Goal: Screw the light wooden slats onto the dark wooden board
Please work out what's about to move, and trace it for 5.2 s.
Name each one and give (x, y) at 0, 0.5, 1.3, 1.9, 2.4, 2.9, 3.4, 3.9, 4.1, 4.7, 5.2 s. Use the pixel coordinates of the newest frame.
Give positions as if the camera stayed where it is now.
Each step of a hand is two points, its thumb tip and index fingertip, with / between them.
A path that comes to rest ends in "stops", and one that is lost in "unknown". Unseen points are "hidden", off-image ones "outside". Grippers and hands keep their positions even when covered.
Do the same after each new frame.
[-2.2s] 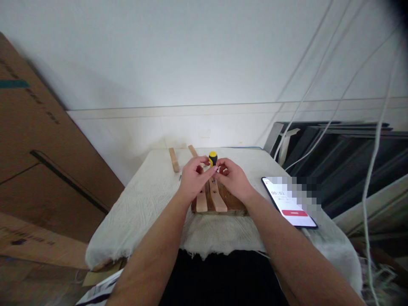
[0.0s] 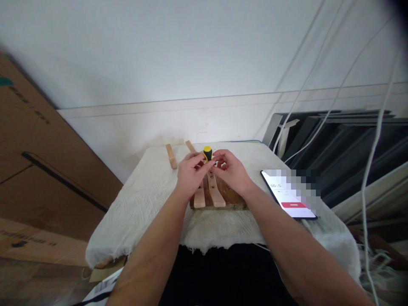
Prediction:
left hand: (213, 162)/(213, 158) (213, 162)/(211, 157) (213, 162)/(210, 158) (213, 162)/(211, 159) (211, 161)/(212, 159) (212, 162)/(214, 161) (210, 160)/(206, 152) (210, 160)/(208, 157) (209, 160)/(206, 154) (211, 160)/(207, 158) (209, 160)/(209, 159)

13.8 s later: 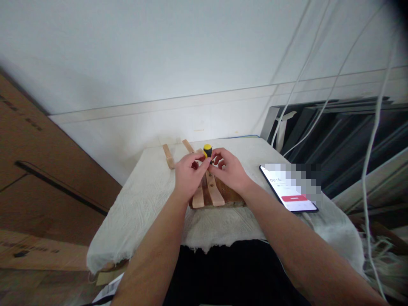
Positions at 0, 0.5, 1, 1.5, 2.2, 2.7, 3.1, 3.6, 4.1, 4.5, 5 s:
right hand: (208, 165)/(210, 159) (209, 165)/(212, 160) (211, 164)/(210, 160) (211, 164)/(209, 159) (209, 164)/(208, 160) (209, 165)/(209, 161) (209, 165)/(209, 158) (211, 165)/(210, 160) (210, 165)/(209, 160) (210, 166)/(209, 158) (212, 165)/(212, 167)

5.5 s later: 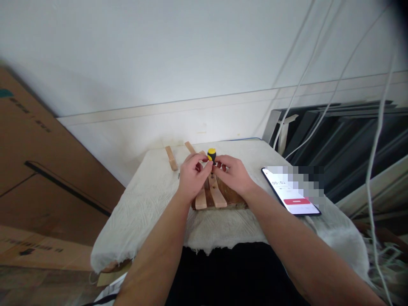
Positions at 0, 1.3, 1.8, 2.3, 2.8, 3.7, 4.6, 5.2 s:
left hand: (211, 163)/(209, 161) (208, 160)/(208, 151) (209, 161)/(208, 159) (210, 161)/(210, 160) (209, 161)/(211, 160) (211, 161)/(208, 160) (212, 163)/(208, 161) (211, 162)/(205, 150)
right hand: (213, 168)/(208, 166) (213, 164)/(209, 157) (210, 167)/(209, 161) (210, 167)/(210, 161) (210, 167)/(207, 161) (211, 168)/(209, 163) stops

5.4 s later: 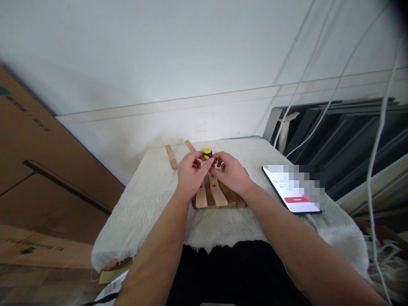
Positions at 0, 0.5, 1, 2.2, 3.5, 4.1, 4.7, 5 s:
yellow and black screwdriver: (208, 155) (210, 156) (211, 159) (225, 147) (216, 154) (222, 149) stops
left hand: (211, 159)/(206, 156) (212, 160)/(209, 158) (201, 156)/(201, 156) (173, 155)/(174, 153) (188, 183)/(189, 183) (189, 154)/(191, 149) (213, 175)/(213, 175) (212, 175)/(215, 173)
right hand: (210, 167)/(210, 162) (210, 166)/(212, 162) (209, 168)/(212, 163) (220, 154)/(220, 150) (211, 162)/(215, 160) (218, 154)/(219, 153) stops

